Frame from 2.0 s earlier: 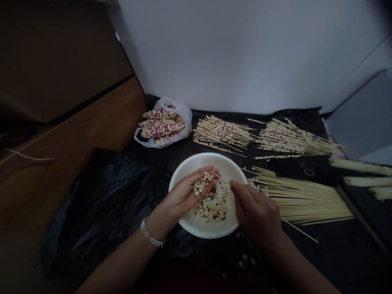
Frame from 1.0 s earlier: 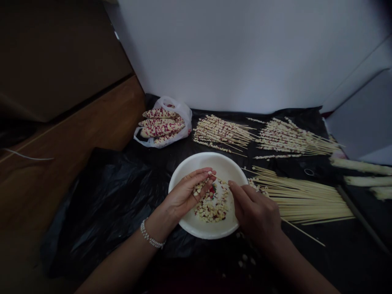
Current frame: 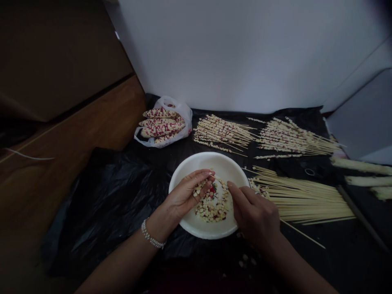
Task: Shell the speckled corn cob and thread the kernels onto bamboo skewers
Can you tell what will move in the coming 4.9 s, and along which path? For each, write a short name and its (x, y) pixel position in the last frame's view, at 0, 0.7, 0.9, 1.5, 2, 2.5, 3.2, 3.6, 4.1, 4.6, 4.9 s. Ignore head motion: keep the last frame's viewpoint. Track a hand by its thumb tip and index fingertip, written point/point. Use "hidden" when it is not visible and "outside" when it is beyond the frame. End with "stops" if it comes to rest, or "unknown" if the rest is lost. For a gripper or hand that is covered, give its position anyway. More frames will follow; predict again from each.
handful of corn kernels: (200, 188) (201, 190) (201, 192) (204, 188) (202, 186) (201, 187) (200, 189) (200, 190) (204, 197) (205, 184) (203, 184)
left hand: (207, 176)/(207, 170) (211, 176)/(211, 173) (213, 178)/(214, 175) (210, 180)/(215, 170) (208, 175)/(211, 169) (207, 175)/(209, 170) (208, 176)/(208, 171) (210, 177)/(210, 173) (216, 184)/(215, 179) (209, 190)/(217, 168) (206, 173)/(214, 169)

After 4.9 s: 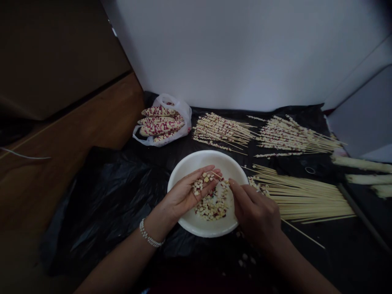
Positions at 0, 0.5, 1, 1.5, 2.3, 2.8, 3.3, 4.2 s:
handful of corn kernels: (202, 183) (203, 182) (203, 185) (204, 183) (200, 186) (199, 188) (200, 191) (202, 182)
left hand: (205, 171)/(214, 167) (208, 175)/(213, 168) (205, 170)/(213, 168) (205, 173)/(214, 169) (207, 173)/(210, 170) (207, 175)/(208, 171) (211, 176)/(214, 174) (210, 183)/(214, 166)

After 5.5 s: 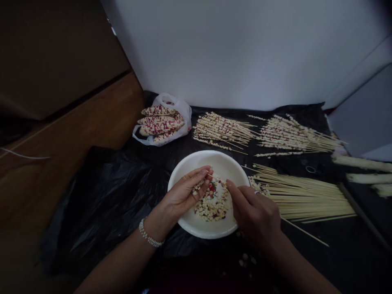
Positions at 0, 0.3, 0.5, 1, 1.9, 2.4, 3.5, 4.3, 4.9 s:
handful of corn kernels: (200, 186) (200, 185) (200, 187) (199, 189) (205, 179) (204, 181) (203, 182) stops
left hand: (206, 173)/(209, 168) (206, 173)/(210, 169) (207, 175)/(209, 170) (207, 176)/(208, 170) (203, 191)/(213, 166) (199, 167)/(213, 166) (205, 181)/(212, 168) (206, 178)/(213, 168) (209, 176)/(212, 168)

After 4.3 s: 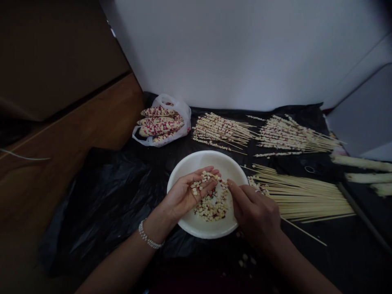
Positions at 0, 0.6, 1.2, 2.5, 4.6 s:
bamboo skewer: (268, 209) (268, 209) (269, 210) (270, 210) (251, 194)
handful of corn kernels: (202, 182) (202, 184) (199, 188) (198, 188) (194, 182)
left hand: (206, 179)/(212, 168) (209, 177)/(212, 169) (208, 177)/(209, 170) (207, 177)/(206, 171) (197, 169)/(197, 162)
right hand: (238, 192)/(229, 181) (237, 193)/(228, 181) (237, 193)/(228, 181) (238, 195)/(228, 182) (281, 212)/(267, 205)

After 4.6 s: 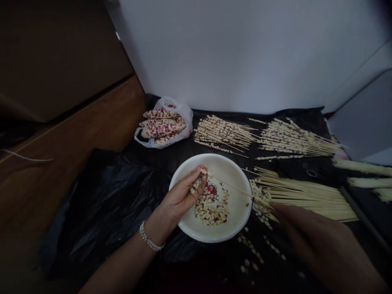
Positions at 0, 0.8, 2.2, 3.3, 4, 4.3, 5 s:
bamboo skewer: (254, 198) (232, 193) (271, 203) (271, 197) (266, 201) (267, 203) (271, 206)
handful of corn kernels: (197, 185) (202, 195) (213, 200) (205, 185) (203, 183) (200, 190) (199, 189)
left hand: (200, 172)/(200, 165) (210, 180)/(211, 176) (239, 256)/(228, 227) (198, 169)/(215, 168) (209, 179)/(211, 172) (207, 179)/(208, 174) (205, 177)/(205, 172)
right hand: (286, 218)/(271, 211) (243, 203)/(233, 197) (244, 181)/(235, 168) (242, 184)/(231, 170) (241, 190)/(228, 175) (240, 192)/(226, 178) (239, 193)/(225, 179)

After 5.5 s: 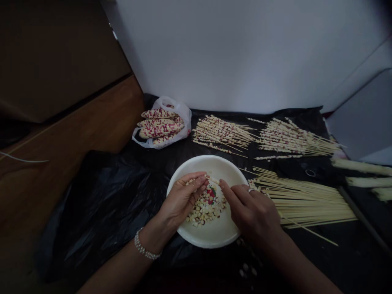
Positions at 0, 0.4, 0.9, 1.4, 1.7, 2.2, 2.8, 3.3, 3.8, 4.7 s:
handful of corn kernels: (195, 189) (196, 192) (201, 191) (199, 190) (198, 190) (196, 191) (196, 192) (196, 192) (197, 192) (202, 194)
left hand: (204, 179)/(204, 172) (206, 181)/(206, 175) (202, 175)/(212, 176) (207, 184)/(209, 174) (204, 181)/(204, 174) (201, 178)/(201, 172) (202, 178)/(203, 173) (201, 178)/(202, 174) (204, 179)/(205, 173) (206, 178)/(211, 178)

